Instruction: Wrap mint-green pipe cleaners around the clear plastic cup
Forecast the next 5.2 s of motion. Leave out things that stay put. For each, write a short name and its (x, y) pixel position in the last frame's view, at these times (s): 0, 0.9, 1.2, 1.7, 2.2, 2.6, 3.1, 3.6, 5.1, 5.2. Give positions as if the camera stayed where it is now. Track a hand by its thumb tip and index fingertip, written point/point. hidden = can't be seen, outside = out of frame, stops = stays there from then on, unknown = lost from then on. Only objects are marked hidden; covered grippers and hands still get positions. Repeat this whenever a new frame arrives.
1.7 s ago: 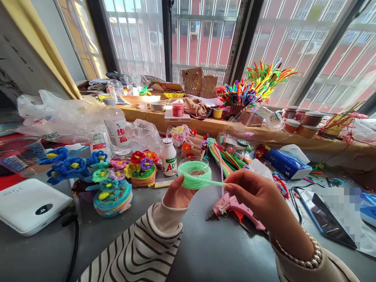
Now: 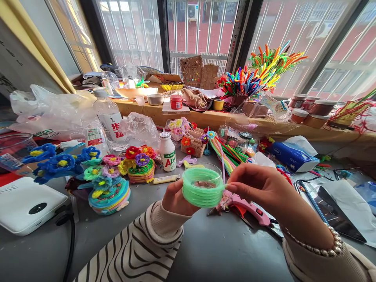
clear plastic cup wrapped in mint-green pipe cleaners: (203, 186) (204, 189) (206, 193) (219, 175) (233, 162) (228, 161) (219, 164) (212, 172) (209, 168) (208, 165)
left hand: (182, 179)/(206, 173) (184, 178)/(213, 178) (187, 177)/(218, 186) (197, 169)/(215, 184) (209, 177)/(201, 166) (228, 179)/(218, 148) (220, 180)/(211, 148) (208, 165)/(215, 161) (202, 164)/(212, 160) (199, 162)/(210, 157)
right hand: (227, 190)/(230, 191) (223, 189)/(232, 179) (225, 193)/(219, 182) (228, 176)/(234, 178) (240, 158)/(242, 165) (245, 155)/(237, 157) (228, 164)/(225, 169) (215, 176)/(218, 177) (220, 176)/(221, 162) (234, 165)/(232, 157)

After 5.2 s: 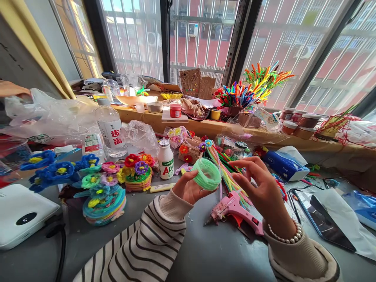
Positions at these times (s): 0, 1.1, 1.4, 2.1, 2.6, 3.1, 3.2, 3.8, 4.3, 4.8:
clear plastic cup wrapped in mint-green pipe cleaners: (206, 174) (208, 178) (209, 177) (209, 176) (202, 170) (198, 167) stops
left hand: (198, 171)/(208, 166) (202, 176)/(211, 172) (204, 177)/(211, 169) (204, 177)/(212, 167) (197, 167)/(202, 162) (193, 164)/(198, 161) stops
right hand: (232, 174)/(230, 166) (218, 182)/(216, 186) (220, 183)/(217, 185) (220, 182)/(217, 185) (243, 172)/(237, 174) (262, 203)/(259, 203) (260, 203)/(257, 202) (258, 204)/(251, 203) (262, 204)/(260, 206) (260, 204)/(260, 206)

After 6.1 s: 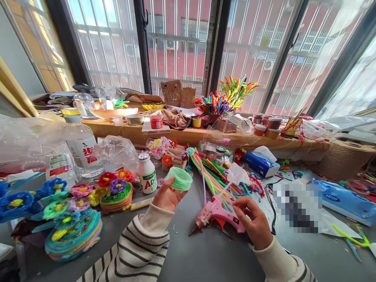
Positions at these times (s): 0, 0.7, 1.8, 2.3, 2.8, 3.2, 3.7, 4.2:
clear plastic cup wrapped in mint-green pipe cleaners: (179, 179) (180, 179) (180, 179) (179, 178) (179, 179) (190, 185) (194, 189) (194, 191)
pink hot glue gun: (217, 212) (217, 212) (217, 213) (216, 211) (222, 196) (238, 186) (236, 190) (235, 192)
left hand: (175, 177)/(177, 172) (176, 178)/(177, 175) (176, 176)/(179, 174) (173, 177)/(177, 174) (174, 176)/(177, 173) (183, 183)/(189, 176) (187, 186)/(194, 181) (190, 187)/(196, 182)
right hand: (235, 205)/(234, 208) (237, 208)/(233, 212) (224, 213)/(229, 207) (218, 220)/(221, 211) (224, 206)/(229, 196) (235, 197)/(247, 190) (233, 199)/(247, 193) (234, 198)/(243, 194)

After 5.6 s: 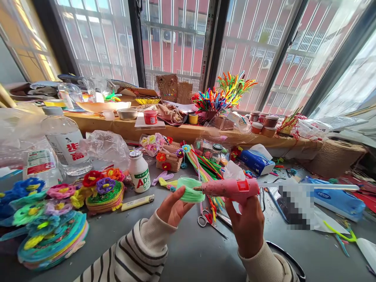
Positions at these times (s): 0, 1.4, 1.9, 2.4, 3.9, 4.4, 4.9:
clear plastic cup wrapped in mint-green pipe cleaners: (190, 190) (190, 192) (189, 192) (190, 190) (189, 190) (186, 187) (167, 176)
pink hot glue gun: (233, 190) (242, 200) (241, 201) (244, 200) (246, 199) (247, 193) (210, 208)
left hand: (185, 187)/(190, 176) (183, 192)/(193, 182) (182, 191)/(190, 181) (182, 190)/(191, 176) (181, 190)/(190, 181) (180, 190)/(183, 175) (159, 176)/(165, 167)
right hand: (228, 196)/(236, 191) (234, 205)/(245, 193) (236, 205)/(248, 190) (238, 203)/(247, 194) (240, 205)/(252, 192) (239, 198)/(248, 194) (214, 213)/(217, 206)

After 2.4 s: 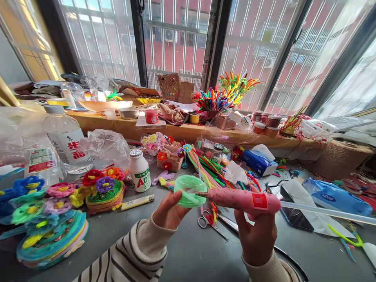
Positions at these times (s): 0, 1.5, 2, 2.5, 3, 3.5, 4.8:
clear plastic cup wrapped in mint-green pipe cleaners: (190, 191) (190, 191) (186, 188) (167, 176) (165, 175) (177, 184) (184, 197)
pink hot glue gun: (246, 201) (249, 201) (249, 194) (211, 209) (205, 209) (198, 219) (198, 219)
left hand: (182, 191)/(191, 177) (181, 190)/(191, 181) (180, 191)/(184, 175) (159, 176)/(166, 167) (157, 173)/(165, 167) (173, 184)/(178, 171) (175, 199)/(187, 180)
right hand: (239, 205)/(249, 196) (242, 207)/(254, 194) (240, 200)/(251, 196) (215, 214)/(218, 208) (208, 216)/(212, 207) (191, 195)/(193, 172) (195, 214)/(188, 208)

